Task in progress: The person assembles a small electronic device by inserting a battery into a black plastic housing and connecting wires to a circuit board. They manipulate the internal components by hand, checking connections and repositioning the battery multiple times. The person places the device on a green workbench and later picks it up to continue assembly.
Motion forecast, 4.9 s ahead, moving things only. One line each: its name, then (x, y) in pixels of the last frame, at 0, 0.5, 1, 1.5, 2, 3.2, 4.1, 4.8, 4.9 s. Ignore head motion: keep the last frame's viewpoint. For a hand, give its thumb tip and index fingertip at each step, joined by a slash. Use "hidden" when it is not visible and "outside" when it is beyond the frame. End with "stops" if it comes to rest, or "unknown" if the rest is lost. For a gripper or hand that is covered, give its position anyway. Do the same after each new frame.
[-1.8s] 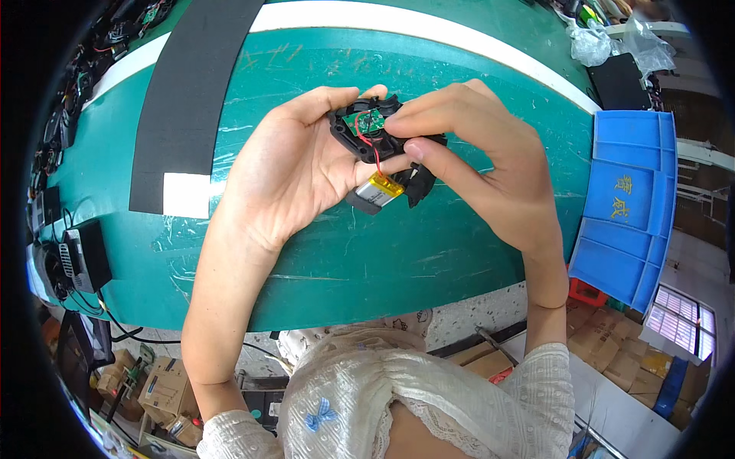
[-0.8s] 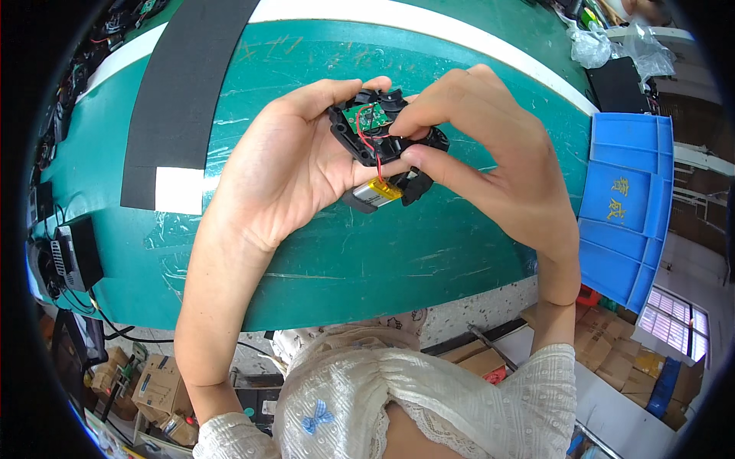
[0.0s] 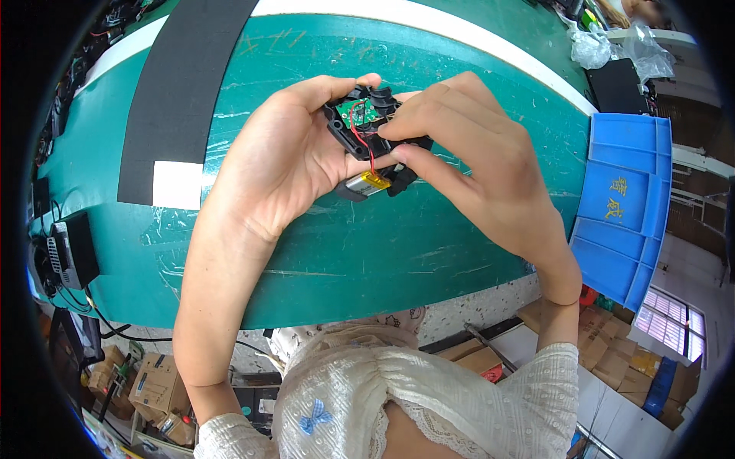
black plastic housing with wired circuit board and battery: (369, 124) (365, 120) (368, 117) (382, 97) (510, 106) (507, 116) (439, 148) (424, 151) (424, 152)
left hand: (338, 76)/(386, 81) (338, 74)/(387, 78) (344, 70)/(382, 79) (365, 51)/(382, 53) (520, 50)/(536, 79) (471, 125)/(499, 59) (411, 176)/(435, 151) (396, 161)/(415, 115) (399, 172)/(419, 127)
right hand: (407, 155)/(399, 133) (399, 169)/(390, 138) (407, 159)/(400, 124) (415, 134)/(428, 105) (497, 145)/(535, 128) (517, 147)/(554, 131) (421, 172)/(459, 129) (413, 171)/(458, 134) (413, 172)/(459, 135)

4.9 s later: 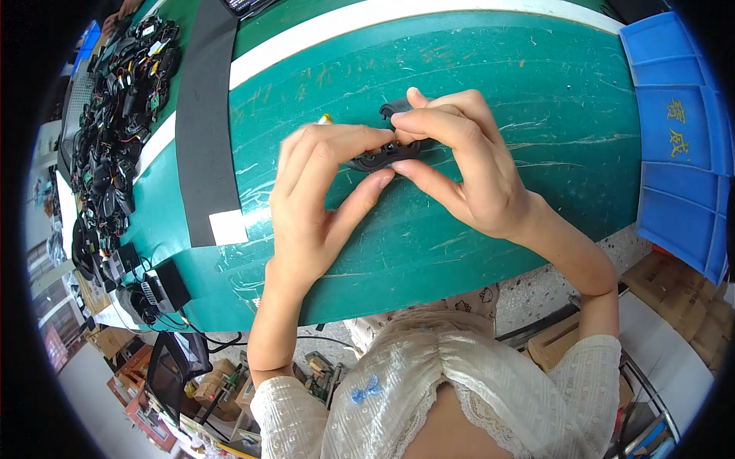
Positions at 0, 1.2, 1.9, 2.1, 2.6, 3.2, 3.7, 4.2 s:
black plastic housing with wired circuit board and battery: (388, 150) (390, 154) (394, 150) (392, 153) (388, 148) (394, 133) (390, 127) (376, 138)
left hand: (377, 175)/(368, 132) (383, 176)/(379, 146) (386, 172)/(378, 136) (387, 181)/(385, 142) (376, 186)/(377, 158) (387, 182)/(386, 153) (377, 174)/(373, 136) (365, 145)/(367, 125)
right hand: (396, 169)/(401, 125) (397, 181)/(406, 145) (399, 175)/(412, 140) (401, 177)/(417, 152) (405, 166)/(411, 153) (438, 102)/(388, 145) (431, 104)/(388, 150) (416, 137)/(415, 179)

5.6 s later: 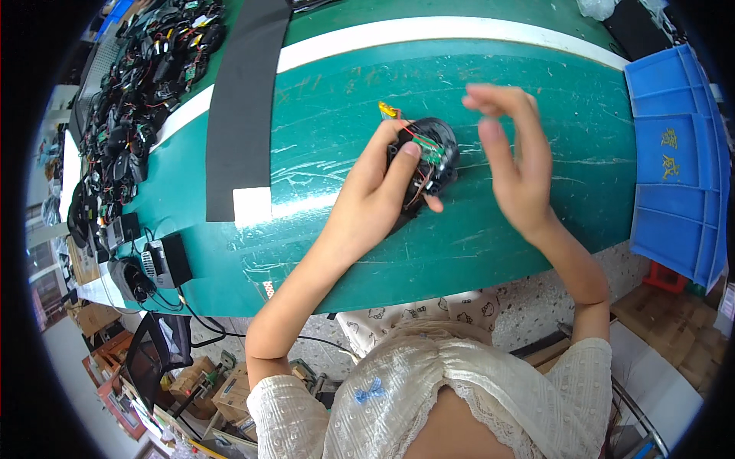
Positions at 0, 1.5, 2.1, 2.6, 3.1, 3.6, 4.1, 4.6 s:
black plastic housing with wired circuit board and battery: (425, 155) (419, 155) (405, 144) (409, 150) (410, 163) (412, 169) (419, 171) (424, 171)
left hand: (416, 146)/(429, 135) (407, 145)/(415, 117) (406, 152)/(389, 112) (416, 167)/(397, 127) (427, 179)/(407, 126) (437, 187)/(417, 121) (441, 187)/(427, 127) (440, 185)/(432, 142)
right hand: (470, 128)/(466, 98) (464, 134)/(461, 111) (445, 170)/(462, 140) (448, 162)/(456, 143) (442, 169)/(455, 156) stops

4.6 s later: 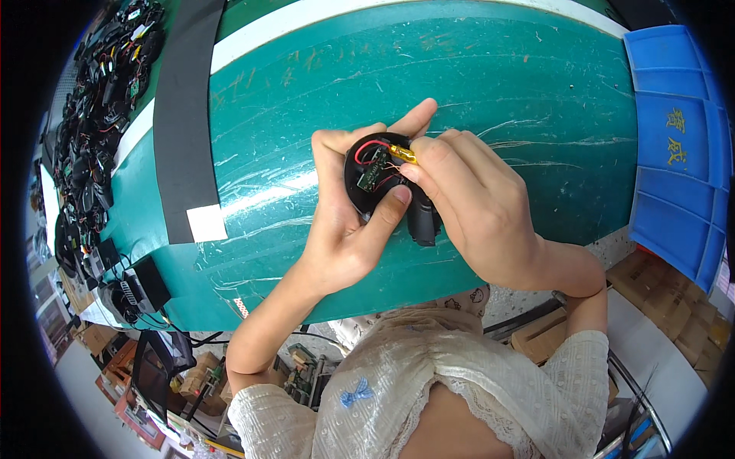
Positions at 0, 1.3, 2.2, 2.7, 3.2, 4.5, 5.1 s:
black plastic housing with wired circuit board and battery: (381, 172) (369, 177) (378, 185) (377, 188) (366, 174) (362, 181) (370, 160)
left hand: (404, 186)/(388, 137) (380, 161)/(398, 131) (320, 122)/(394, 142) (344, 118)/(384, 152) (316, 114)/(371, 130) (308, 118)/(366, 137) (357, 133)/(373, 104)
right hand: (411, 170)/(415, 153) (408, 166)/(411, 141) (405, 164)/(403, 147) (401, 174)/(397, 156) (397, 168)/(382, 138) (379, 169)/(369, 184) (395, 137)/(388, 171)

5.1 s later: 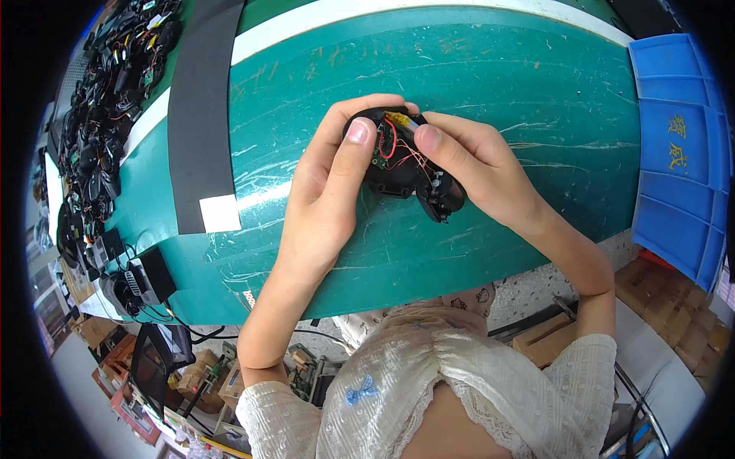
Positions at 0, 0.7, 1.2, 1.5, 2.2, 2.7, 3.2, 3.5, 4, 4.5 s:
black plastic housing with wired circuit board and battery: (393, 154) (382, 157) (385, 154) (385, 155) (386, 155) (371, 150) (355, 144) (356, 134) (370, 140) (574, 122)
left hand: (383, 126)/(396, 101) (394, 143)/(394, 117) (409, 156)/(402, 108) (410, 170)/(399, 107) (406, 170)/(399, 109) (335, 112)/(367, 105) (313, 108)/(342, 98) (317, 101)/(346, 91) (324, 94)/(349, 79) outside
right hand: (418, 132)/(407, 166) (408, 148)/(393, 160) (411, 141)/(392, 147) (408, 149)/(392, 151) (408, 149)/(396, 160) (429, 117)/(399, 122) (420, 162)/(407, 120) (425, 150)/(406, 117) (396, 154)/(392, 122) (591, 183)/(566, 169)

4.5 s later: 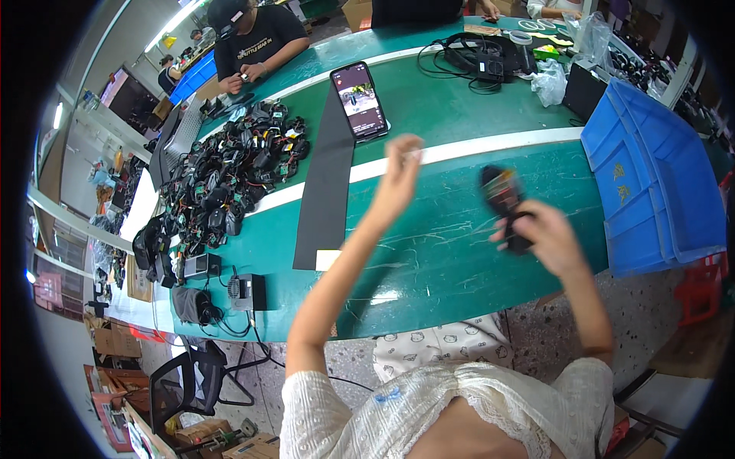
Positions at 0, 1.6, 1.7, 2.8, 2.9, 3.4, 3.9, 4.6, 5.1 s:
black plastic housing with wired circuit board and battery: hidden hidden hidden (285, 148) (292, 150) (391, 191) (449, 200) (441, 224) (423, 210)
left hand: (413, 151)/(411, 139) (279, 199)/(269, 191) (271, 197)/(261, 190) (262, 137)/(279, 132) (274, 139)/(292, 135) (402, 194)/(383, 176) (432, 226)/(450, 219) (432, 218)/(424, 201) (412, 205)/(417, 203)
right hand: (520, 219)/(509, 219) (441, 241)/(437, 231) (427, 240)/(424, 232) (424, 232)/(424, 222) (424, 228)/(424, 217) (433, 187)/(419, 185) (456, 178)/(452, 158) (438, 194)/(428, 178) (440, 196)/(440, 189)

